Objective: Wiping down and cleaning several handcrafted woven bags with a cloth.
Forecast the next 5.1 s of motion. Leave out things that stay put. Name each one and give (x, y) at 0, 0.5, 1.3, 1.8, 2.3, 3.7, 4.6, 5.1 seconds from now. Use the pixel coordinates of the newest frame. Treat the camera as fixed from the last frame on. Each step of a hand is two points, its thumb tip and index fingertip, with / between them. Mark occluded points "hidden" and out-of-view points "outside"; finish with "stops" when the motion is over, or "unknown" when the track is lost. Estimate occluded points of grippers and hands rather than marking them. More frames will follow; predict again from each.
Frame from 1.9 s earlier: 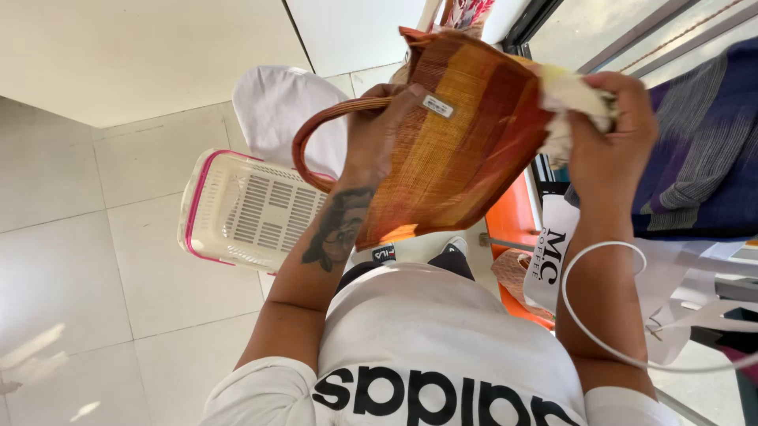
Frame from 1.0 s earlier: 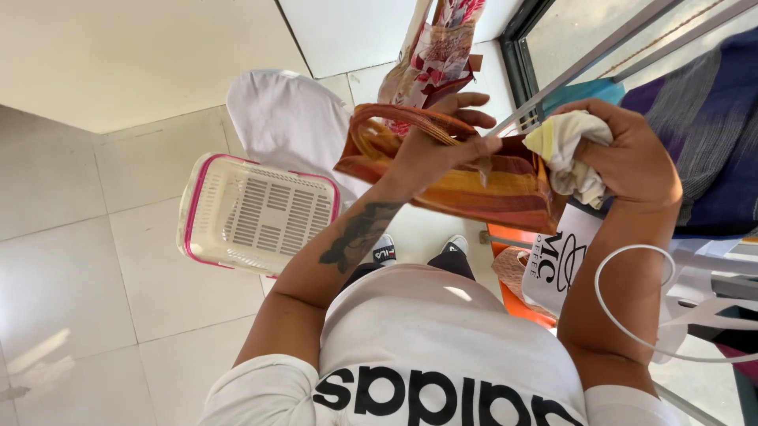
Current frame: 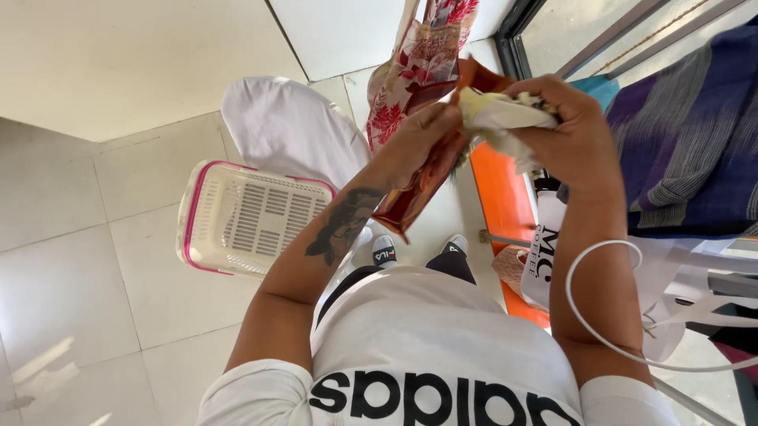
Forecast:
orange striped woven handbag: (432, 166) (440, 177) (457, 152) (466, 141) (452, 151) (438, 180) (432, 157) (434, 182)
white and yellow cloth: (503, 121) (514, 111) (432, 195) (423, 207) (545, 107) (465, 140) (525, 104) (493, 113)
left hand: (453, 114)/(459, 107) (456, 142)/(462, 138) (415, 96)/(427, 94) (411, 82)/(421, 81) (407, 85)/(415, 86) (432, 100)/(443, 130) (437, 118)/(443, 104) (436, 134)/(440, 138)
right hand: (509, 130)/(506, 95) (524, 120)/(523, 72) (449, 211)/(437, 194) (422, 233)/(412, 215) (566, 115)/(574, 91) (473, 147)/(454, 123) (526, 106)/(534, 81) (526, 135)/(490, 115)

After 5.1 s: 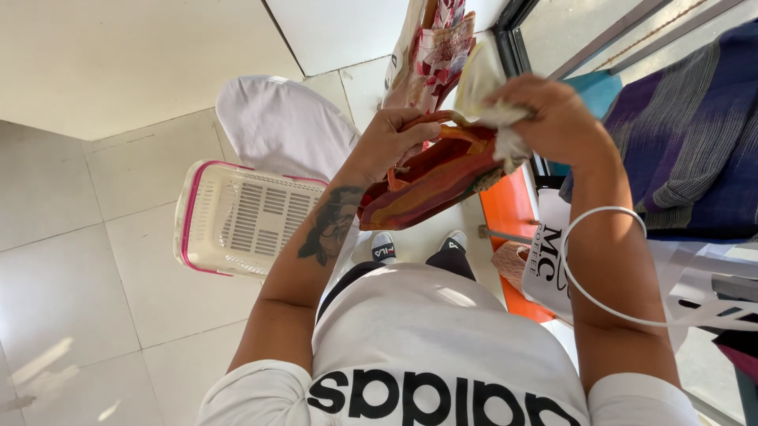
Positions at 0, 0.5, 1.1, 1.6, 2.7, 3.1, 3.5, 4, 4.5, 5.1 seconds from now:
orange striped woven handbag: (432, 178) (440, 159) (445, 143) (444, 151) (430, 138) (458, 134) (455, 148) (464, 140) (463, 132) (438, 165)
white and yellow cloth: (491, 106) (467, 150) (457, 162) (511, 122) (495, 136) (424, 202) (526, 117) (459, 193) (457, 201) (480, 153)
left hand: (433, 128)/(438, 132) (422, 112)/(425, 114) (423, 100)/(427, 103) (421, 96)/(421, 113) (421, 88)/(433, 95) (419, 85)/(434, 93) (428, 93)/(439, 104) (423, 84)/(435, 91) (408, 70)/(420, 82) (444, 101)/(440, 111)
right hand: (525, 129)/(488, 109) (450, 167)/(467, 151) (446, 163)/(459, 145) (523, 116)/(540, 93) (498, 132)/(501, 110) (425, 227)/(416, 211) (550, 104)/(561, 92) (473, 189)/(467, 180) (469, 202)/(463, 183) (481, 140)/(483, 104)

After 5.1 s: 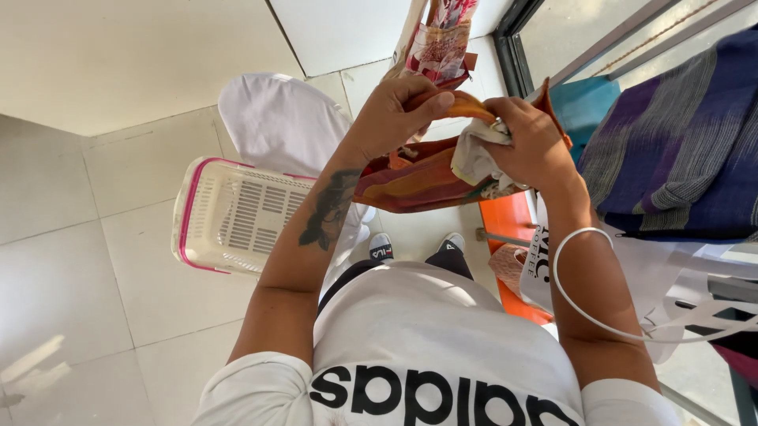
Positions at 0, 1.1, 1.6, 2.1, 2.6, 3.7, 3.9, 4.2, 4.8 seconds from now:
orange striped woven handbag: (441, 166) (467, 134) (436, 135) (416, 118) (421, 93) (400, 146) (393, 155) (425, 172) (436, 212)
white and yellow cloth: (482, 154) (575, 106) (548, 99) (537, 83) (386, 180) (533, 92) (532, 109) (524, 141) (503, 188)
left hand: (447, 101)/(443, 111) (397, 132)/(372, 127) (366, 138)/(344, 122) (361, 122)/(346, 87) (327, 102)/(306, 70) (327, 156)/(313, 119) (330, 162)/(317, 123) (347, 153)/(311, 105) (432, 172)/(432, 148)
right hand: (483, 141)/(485, 105) (596, 63)/(604, 58) (565, 48)/(573, 54) (579, 50)/(585, 39) (395, 216)/(367, 208) (521, 78)/(530, 54) (534, 89)/(504, 37) (523, 124)/(521, 89) (500, 185)/(501, 149)

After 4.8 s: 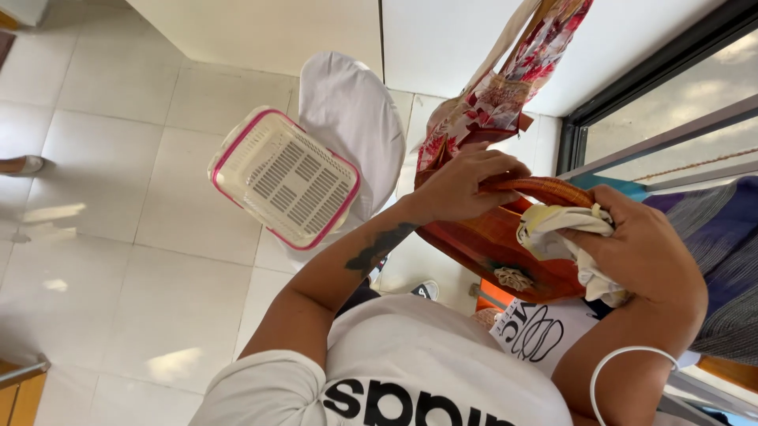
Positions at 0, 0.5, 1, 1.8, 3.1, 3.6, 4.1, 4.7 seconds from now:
orange striped woven handbag: (497, 237) (497, 240) (507, 190) (560, 195) (550, 175) (502, 155) (496, 164) (502, 149)
white and yellow cloth: (571, 243) (556, 240) (661, 152) (706, 162) (540, 198) (523, 181) (585, 172) (565, 167)
left hand: (513, 199)/(525, 177) (523, 212)/(529, 186) (578, 178)/(583, 157) (638, 172)/(653, 151) (600, 135)/(598, 117) (519, 103)/(513, 82) (487, 71)/(483, 75) (494, 39)/(489, 46)
right hand: (571, 238)/(584, 207) (557, 237)/(564, 207) (647, 173)/(666, 147) (696, 167)/(743, 151) (549, 202)/(560, 183) (552, 183)/(556, 161) (607, 169)/(615, 150) (589, 182)/(604, 163)

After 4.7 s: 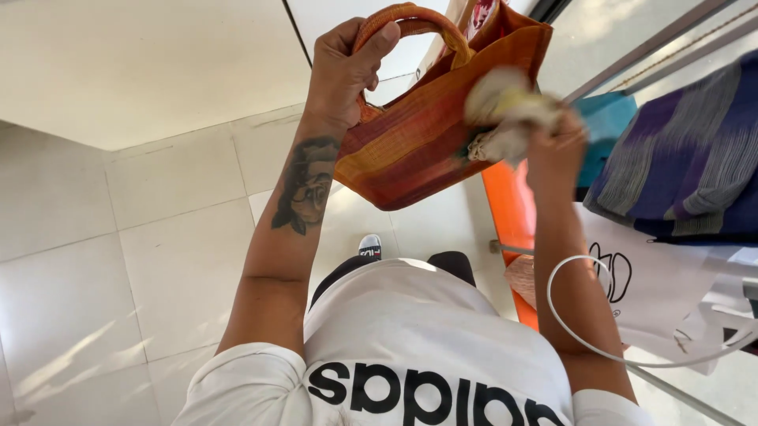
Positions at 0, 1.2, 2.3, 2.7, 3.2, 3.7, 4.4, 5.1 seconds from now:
orange striped woven handbag: (438, 124) (429, 151) (401, 129) (412, 109) (406, 102) (391, 118) (410, 132) (461, 111)
white and yellow cloth: (507, 116) (509, 134) (498, 56) (429, 172) (393, 191) (415, 86) (477, 96) (633, 34)
left hand: (386, 32)/(387, 40) (448, 61)/(458, 76) (396, 67)/(414, 76) (368, 50)/(386, 50) (335, 40)/(367, 38) (341, 44)/(387, 30) (375, 105)/(350, 31) (376, 94)/(360, 53)
right hand: (533, 120)/(538, 98) (514, 131)/(503, 70) (516, 20)/outside (422, 176)/(418, 166) (391, 204)/(380, 189) (426, 80)/(415, 61) (475, 100)/(472, 41) outside

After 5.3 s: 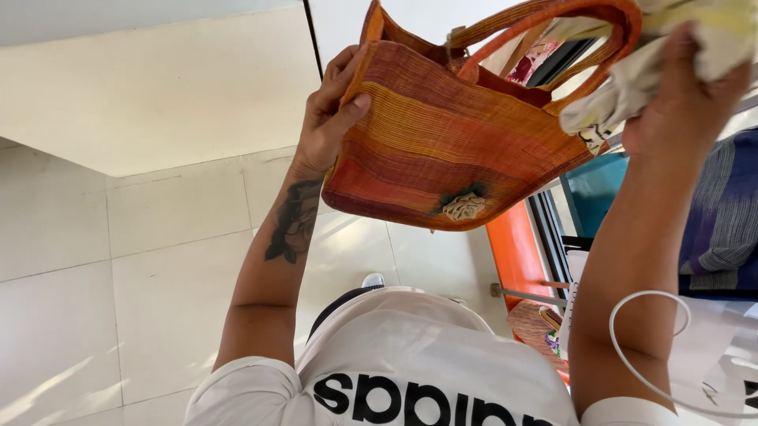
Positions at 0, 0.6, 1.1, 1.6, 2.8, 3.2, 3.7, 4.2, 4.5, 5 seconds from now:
orange striped woven handbag: (456, 136) (482, 101) (439, 99) (440, 102) (435, 160) (416, 202) (394, 215) (369, 204) (356, 218) (308, 204)
white and yellow cloth: (651, 65) (391, 148) (535, 198) (548, 217) (548, 121) (464, 179) (497, 161) (402, 162) (429, 152) (354, 120)
left hand: (371, 103)/(370, 58) (373, 74)/(370, 29) (311, 67)/(318, 39) (331, 65)/(330, 26) (355, 123)/(356, 88) (415, 182)/(416, 111) (410, 179)/(409, 169) (385, 183)/(387, 164) (354, 165)/(352, 166) (293, 129)/(306, 142)
right hand: (689, 35)/(731, 28) (366, 179)/(360, 154) (535, 207)/(526, 169) (573, 206)/(549, 163) (548, 104)/(558, 58) (465, 172)/(454, 138) (501, 148)/(499, 111) (437, 180)/(416, 146) (431, 151)/(430, 115) (361, 127)/(359, 82)

